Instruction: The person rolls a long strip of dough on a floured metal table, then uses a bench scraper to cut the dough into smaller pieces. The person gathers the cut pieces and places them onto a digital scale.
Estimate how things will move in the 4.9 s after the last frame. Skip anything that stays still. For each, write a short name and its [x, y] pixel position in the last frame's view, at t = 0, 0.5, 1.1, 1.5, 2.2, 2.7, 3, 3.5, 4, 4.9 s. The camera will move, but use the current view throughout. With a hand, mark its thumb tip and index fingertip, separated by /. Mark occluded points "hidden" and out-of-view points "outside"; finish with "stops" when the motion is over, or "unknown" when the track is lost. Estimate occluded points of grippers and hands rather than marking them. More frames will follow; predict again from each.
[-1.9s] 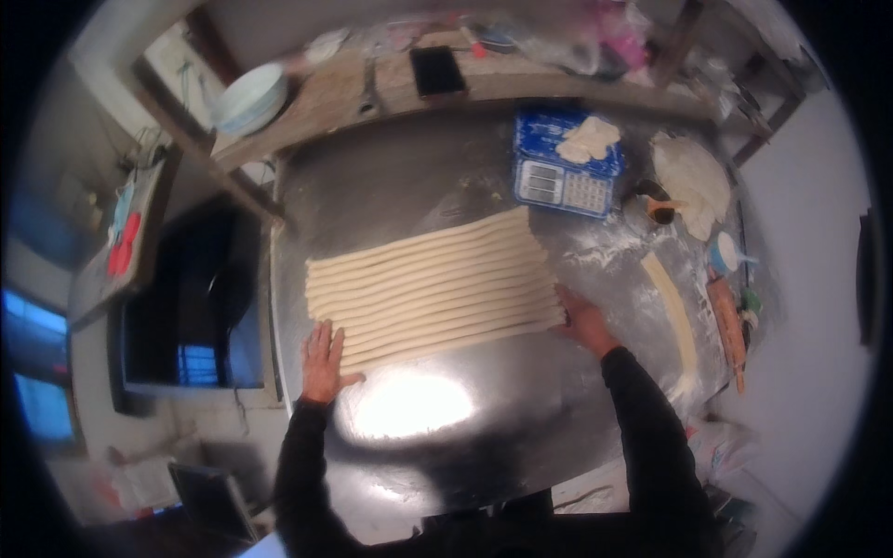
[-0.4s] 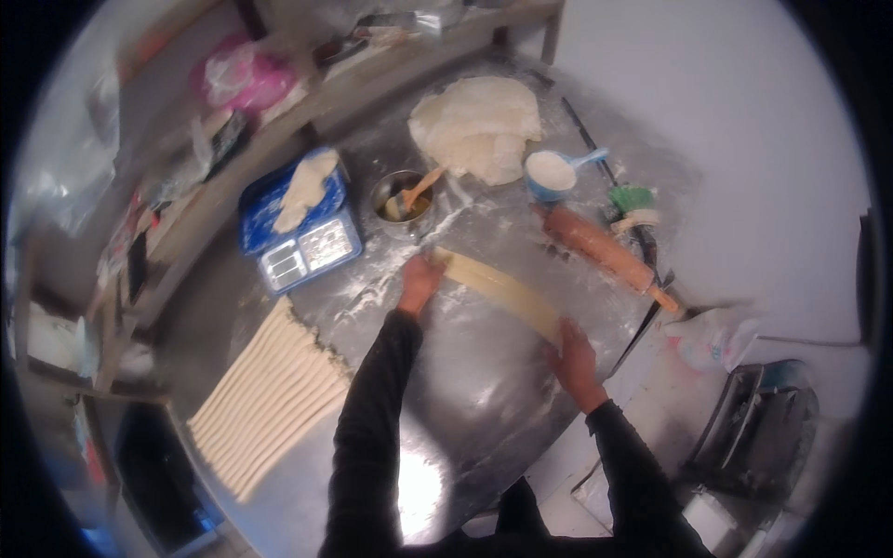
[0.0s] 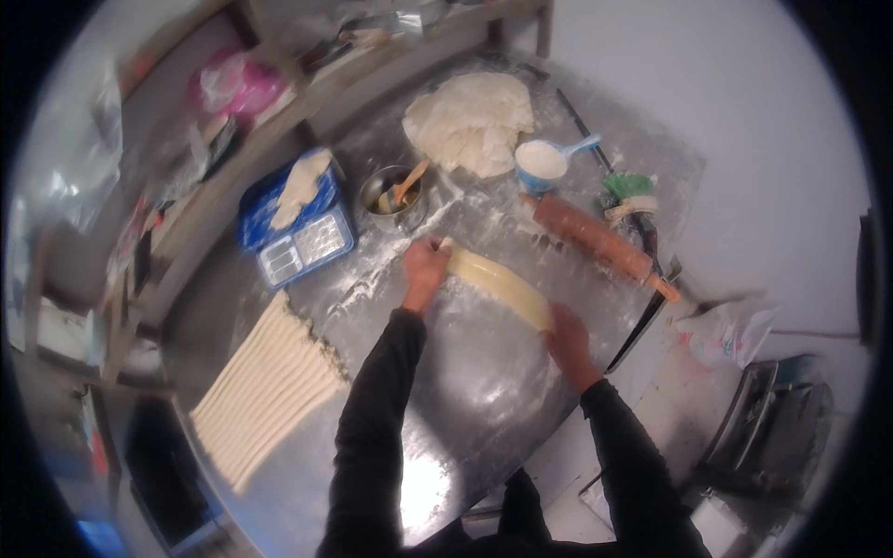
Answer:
long dough strip: [500, 283] [414, 430] outside [345, 555] [352, 554] [353, 557] outside outside outside outside
left hand: [448, 248]/[439, 249] [364, 412]/[361, 411] [299, 541]/[291, 534] [385, 519]/[368, 506] [402, 510]/[390, 495] [398, 507]/[389, 502] [398, 517]/[389, 518] [379, 526]/[370, 521] [361, 536]/[354, 532] [319, 551]/[312, 545]
right hand: [545, 333]/[552, 301] [525, 389]/[502, 363] [419, 499]/[392, 484] [409, 483]/[408, 467] [408, 492]/[400, 478] [415, 491]/[407, 485] [425, 512]/[404, 505] [410, 516]/[390, 505] [380, 526]/[362, 520] [341, 543]/[321, 533]

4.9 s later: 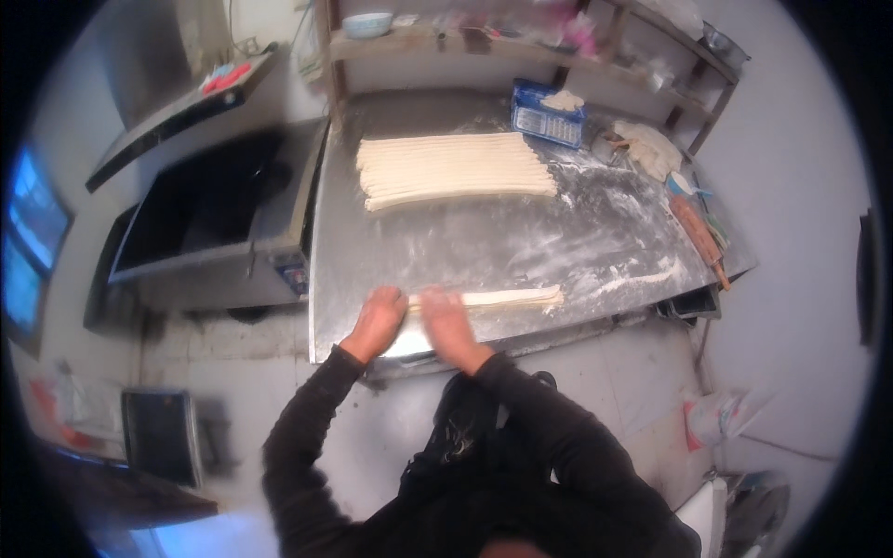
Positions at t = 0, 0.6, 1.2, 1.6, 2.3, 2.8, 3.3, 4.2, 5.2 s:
long dough strip: [467, 300] [465, 296] [482, 297] [466, 300] [468, 302] [477, 302] [488, 300] [469, 304] [475, 305]
left hand: [401, 313]/[404, 299] [405, 307]/[402, 295] [429, 315]/[429, 299] [444, 313]/[442, 300] [424, 318]/[422, 308] [424, 319]/[421, 307] [511, 307]/[511, 293] [379, 326]/[379, 311] [428, 320]/[427, 305]
right hand: [431, 320]/[424, 295] [525, 294]/[525, 280] [532, 304]/[530, 287] [478, 306]/[475, 293] [449, 314]/[442, 294] [532, 307]/[533, 294] [544, 301]/[544, 296] [552, 296]/[553, 290] [446, 319]/[442, 300]

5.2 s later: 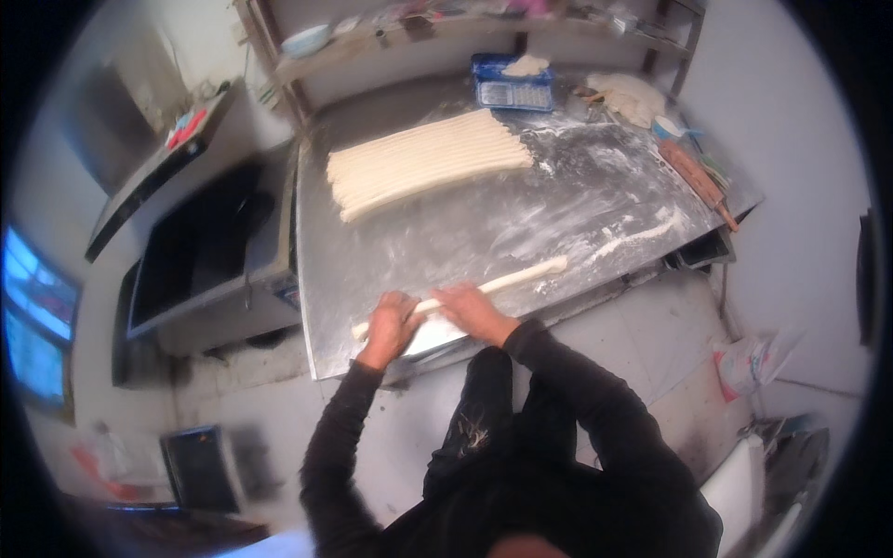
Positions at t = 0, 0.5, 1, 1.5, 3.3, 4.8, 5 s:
long dough strip: [467, 293] [476, 290] [493, 286] [498, 283] [453, 231] [452, 173] [456, 171]
left hand: [422, 316]/[419, 302] [419, 314]/[415, 303] [485, 296]/[483, 283] [488, 292]/[485, 281] [378, 273]/[372, 266] [390, 225]/[375, 193] [409, 227]/[390, 190]
right hand: [440, 312]/[433, 294] [426, 315]/[416, 299] [510, 291]/[507, 279] [519, 287]/[520, 278] [521, 231]/[524, 224] [540, 190]/[533, 167] [537, 189]/[531, 164]

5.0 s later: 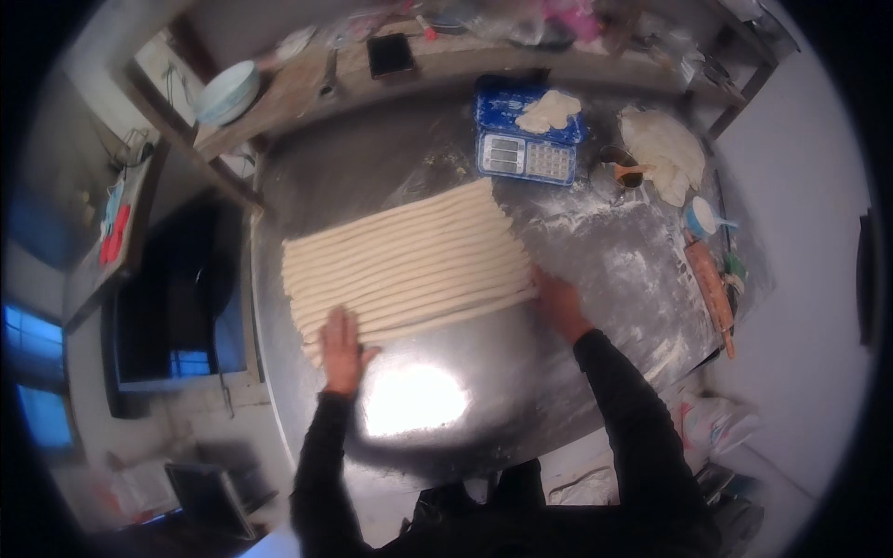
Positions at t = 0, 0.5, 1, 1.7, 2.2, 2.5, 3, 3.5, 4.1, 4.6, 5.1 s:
blue digital scale: [529, 135] [529, 135] [529, 135] [529, 135] [529, 135] [529, 135] [529, 135] [502, 118] [537, 131] [551, 130] [551, 130]
left hand: [379, 350]/[355, 313] [469, 316]/[449, 274] [344, 354]/[315, 316] [480, 331]/[470, 287] [525, 308]/[509, 265] [522, 308]/[503, 261] [520, 303]/[505, 259] [504, 167]/[480, 168] [508, 159]/[496, 168] [572, 198]/[564, 190] [627, 278]/[624, 269]
right hand: [531, 302]/[531, 267] [516, 304]/[523, 260] [526, 302]/[525, 257] [478, 227]/[478, 206] [454, 204]/[456, 198] [499, 229]/[503, 218] [671, 320]/[676, 311] [633, 326]/[639, 312] [630, 332]/[638, 316] [624, 339]/[630, 322] [721, 304]/[722, 301]

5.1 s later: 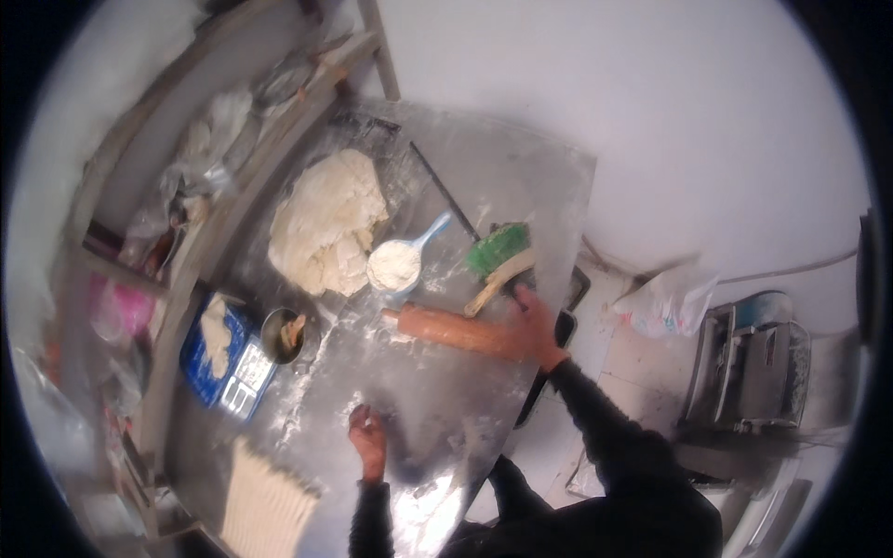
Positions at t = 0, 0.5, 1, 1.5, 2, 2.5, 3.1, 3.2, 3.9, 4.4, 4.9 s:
metal cleaver: [519, 289] [530, 289] [559, 269] [573, 243] [388, 440] outside outside outside [225, 556] [236, 545] [240, 547]
left hand: [381, 407]/[374, 400] [419, 396]/[413, 387] [400, 429]/[393, 420] [353, 486]/[349, 482] [313, 553]/[303, 547] outside outside/[247, 552] [258, 547]/[236, 539] [234, 530]/[228, 525] [219, 521]/[230, 524] [223, 518]/[229, 518]
right hand: [517, 314]/[521, 302] [531, 301]/[547, 304] [571, 270]/[576, 265] [591, 258]/[596, 257] [440, 459]/[446, 443] outside outside outside outside [257, 557]/[260, 557] [256, 557]/[258, 557]

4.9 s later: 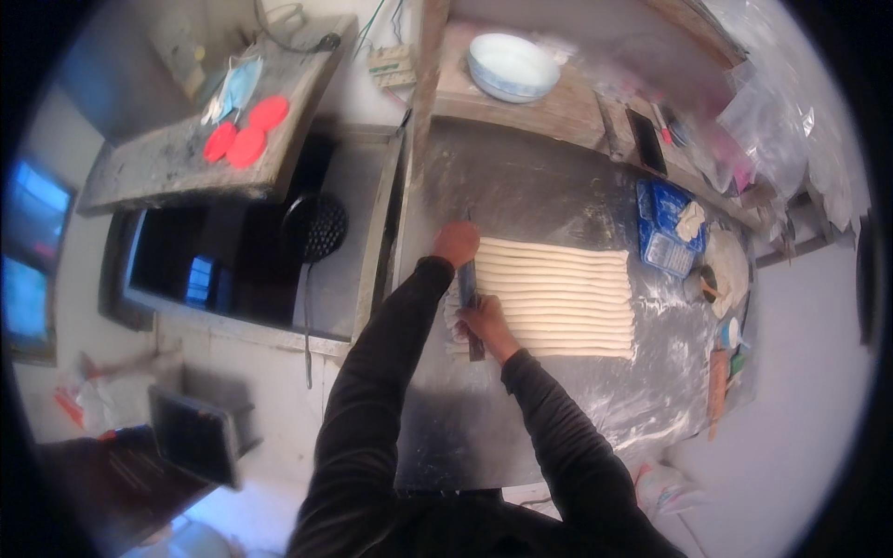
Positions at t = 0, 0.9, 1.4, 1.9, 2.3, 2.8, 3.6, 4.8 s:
metal cleaver: [469, 283] [466, 277] [473, 323] [458, 333] [463, 317] [454, 314] [523, 370] [648, 320]
clump of dough trimmings: hidden hidden hidden hidden [447, 251] [438, 256] [440, 354] [607, 253]
row of dough trimmings: hidden hidden hidden hidden [450, 327] [444, 331] [479, 391] [479, 391]
left hand: [474, 234]/[469, 241] [479, 231]/[467, 246] [482, 294]/[471, 307] [465, 311]/[457, 320] [448, 249]/[442, 234] [441, 272]/[440, 256] [447, 359]/[448, 348] [609, 262]/[608, 241]
right hand: [459, 310]/[460, 313] [457, 305]/[461, 310] [467, 366]/[469, 371] [452, 375]/[454, 381] [451, 363]/[453, 370] [449, 366]/[450, 370] [515, 424]/[515, 422] [642, 360]/[641, 361]

